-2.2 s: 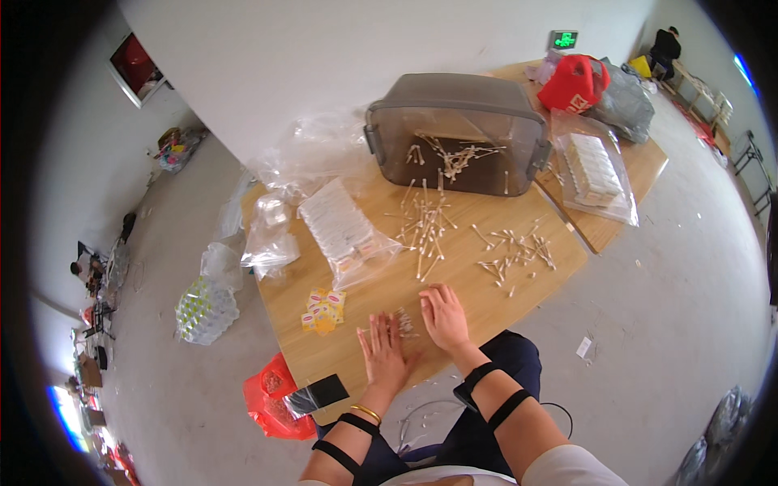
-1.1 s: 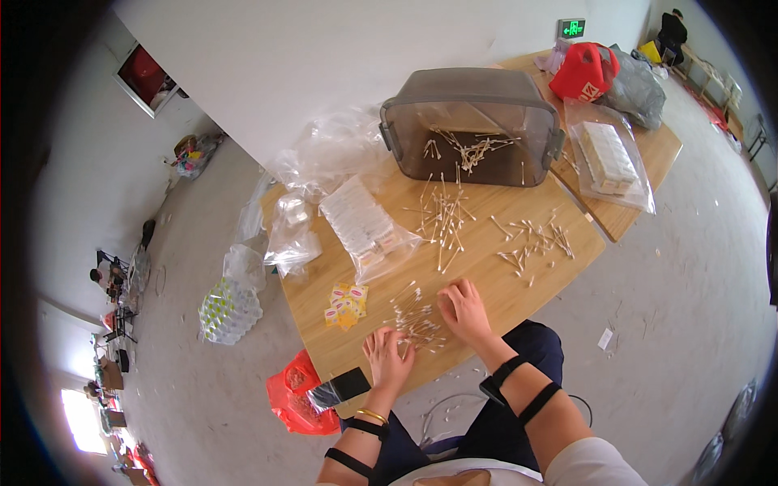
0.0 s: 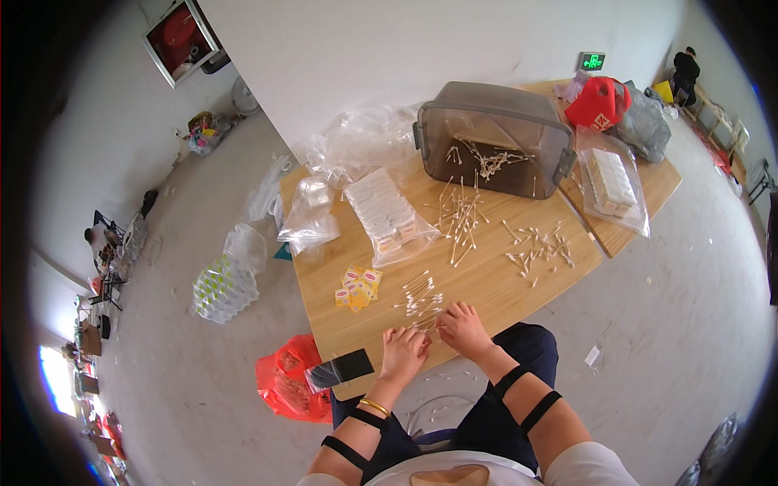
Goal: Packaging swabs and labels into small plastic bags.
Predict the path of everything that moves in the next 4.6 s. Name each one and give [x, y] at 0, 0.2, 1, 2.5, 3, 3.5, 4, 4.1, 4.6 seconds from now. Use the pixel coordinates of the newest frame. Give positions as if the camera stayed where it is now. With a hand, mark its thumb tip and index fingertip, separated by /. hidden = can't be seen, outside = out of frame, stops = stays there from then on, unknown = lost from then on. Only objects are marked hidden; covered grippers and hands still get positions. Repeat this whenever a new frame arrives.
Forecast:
left hand: [426, 345]/[425, 343] [429, 349]/[421, 335] [408, 340]/[405, 334] [432, 347]/[405, 315] [436, 328]/[407, 288] [436, 325]/[408, 288] [448, 330]/[419, 297] unknown
right hand: [441, 329]/[442, 324] [442, 321]/[441, 315] [436, 334]/[434, 328] [496, 296]/[499, 285] [444, 298]/[438, 284] [468, 299]/[463, 283] [462, 300]/[460, 285] stops

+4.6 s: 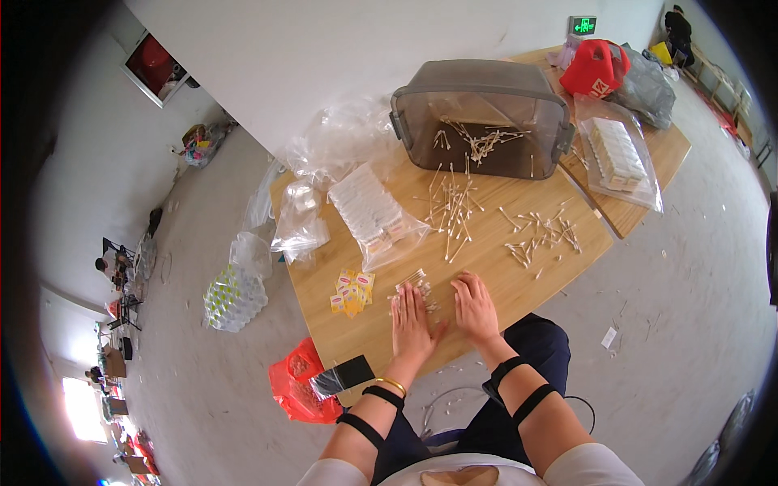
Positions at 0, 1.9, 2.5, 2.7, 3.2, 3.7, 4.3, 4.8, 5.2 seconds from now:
right hand: [458, 295]/[456, 282] [455, 297]/[456, 282] [449, 281]/[446, 270] [424, 271]/[418, 260] [469, 289]/[460, 280] [466, 300]/[461, 290] stops

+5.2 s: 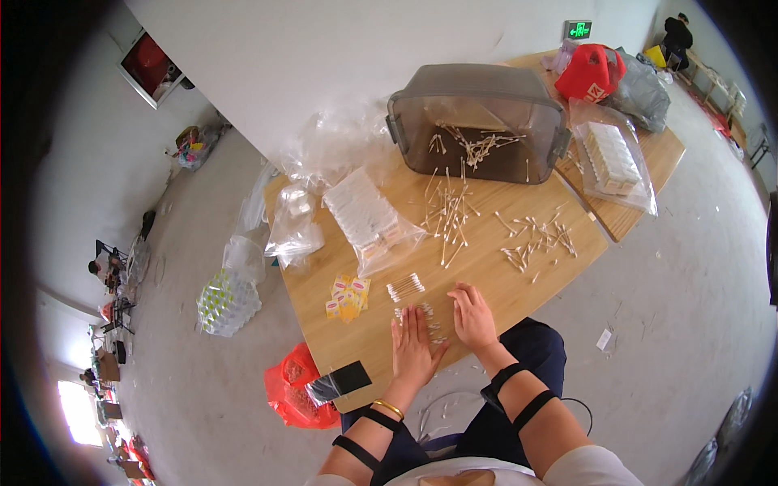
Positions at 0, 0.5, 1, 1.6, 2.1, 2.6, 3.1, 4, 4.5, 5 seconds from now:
left hand: [446, 343]/[416, 310] [447, 332]/[413, 302] [438, 311]/[406, 281] [437, 345]/[414, 305] [418, 336]/[378, 309] [429, 344]/[399, 316] [447, 325]/[412, 295] [418, 351]/[384, 327] [437, 354]/[414, 327] [443, 346]/[419, 318]
right hand: [457, 306]/[452, 293] [456, 306]/[451, 294] [454, 306]/[451, 295] [456, 305]/[451, 294] [452, 304]/[448, 293] [459, 306]/[453, 291] [458, 311]/[450, 297] [456, 315]/[444, 302] [443, 321]/[424, 309] [444, 318]/[425, 311]

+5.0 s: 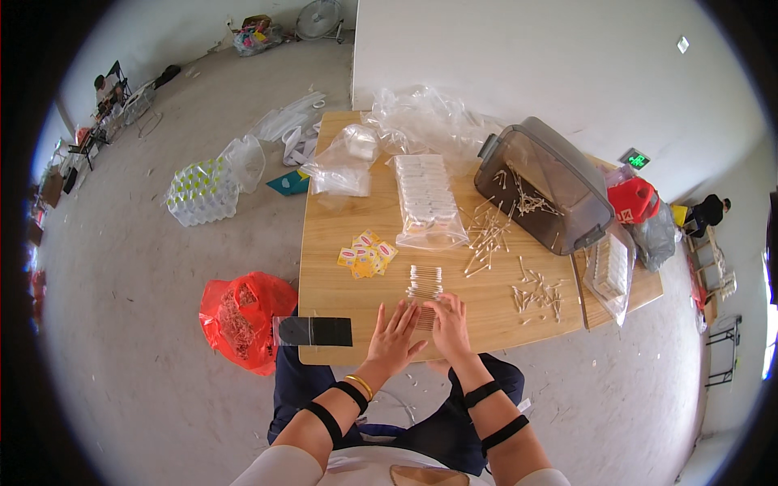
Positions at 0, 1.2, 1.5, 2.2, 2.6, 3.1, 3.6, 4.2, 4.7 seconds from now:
bunch of cotton swabs: [423, 315] [422, 324] [420, 323] [418, 324] [408, 325] [397, 327] [385, 328] [385, 334] [361, 330]
small yellow and pink label: [346, 256] [346, 256] [346, 256] [346, 256] [323, 256] [323, 261] [343, 322] hidden hidden
left hand: [425, 342]/[417, 308] [419, 348]/[415, 313] [416, 342]/[402, 305] [350, 270]/[316, 254] [322, 267]/[285, 255] [317, 257]/[305, 261] [341, 311]/[343, 311] [380, 321]/[372, 311] [317, 332]/[303, 333]
right hand: [438, 318]/[427, 304] [432, 334]/[441, 307] [416, 344]/[440, 309] [406, 340]/[431, 307] unknown

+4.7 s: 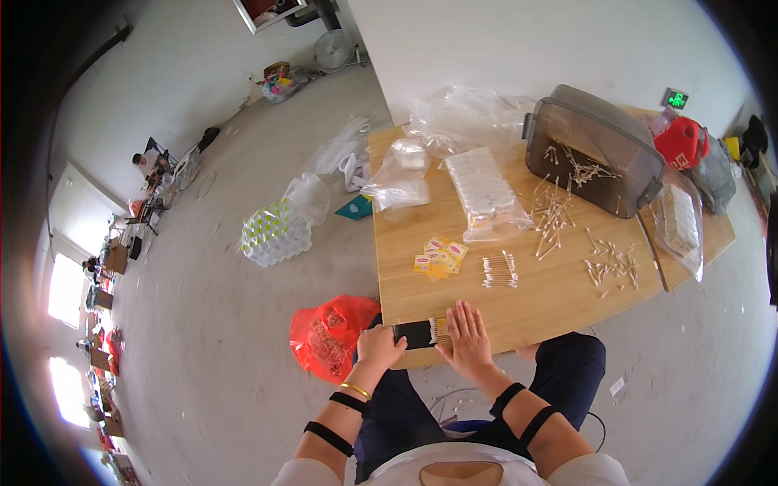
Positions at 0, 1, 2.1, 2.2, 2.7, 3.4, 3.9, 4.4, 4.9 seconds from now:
bunch of cotton swabs: [444, 329] [399, 336] [388, 338] stops
left hand: [403, 339]/[390, 342] [383, 326]/[376, 325] [364, 330]/[359, 323] [386, 332]/[376, 319] [473, 346]/[462, 324] [497, 323]/[488, 294] [497, 343]/[492, 310] [507, 321]/[499, 285] [509, 295]/[495, 264]
right hand: [438, 345]/[452, 310] [403, 356]/[415, 318] [493, 303]/[499, 282] [515, 286]/[522, 270] [513, 278]/[519, 277] [513, 296]/[516, 294] [510, 295]/[512, 295] [534, 291]/[535, 290] [531, 298]/[532, 296]

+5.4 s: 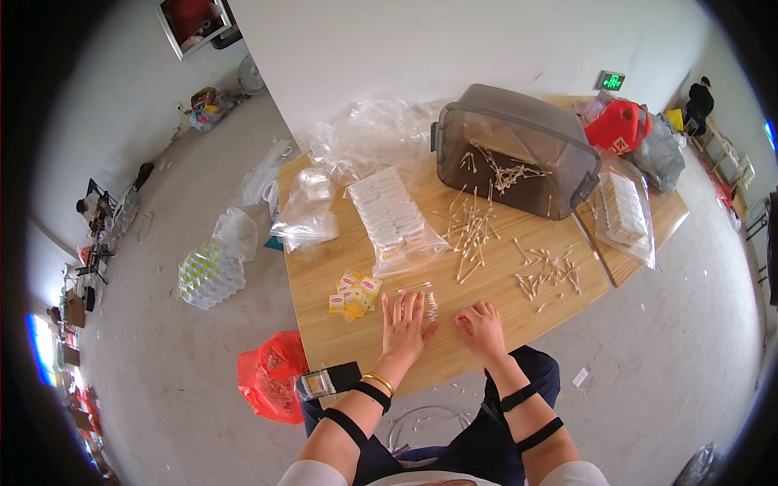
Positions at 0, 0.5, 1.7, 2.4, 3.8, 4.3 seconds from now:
bunch of cotton swabs: [419, 304] [420, 309] [422, 317] [416, 323] [343, 375] [343, 376]
left hand: [437, 322]/[419, 291] [437, 331]/[422, 297] [438, 340]/[422, 306] unknown
right hand: [460, 322]/[461, 320] [458, 328]/[458, 326] [444, 298]/[431, 291] [418, 341]/[429, 303] [359, 387]/[349, 357] [351, 394]/[353, 353]

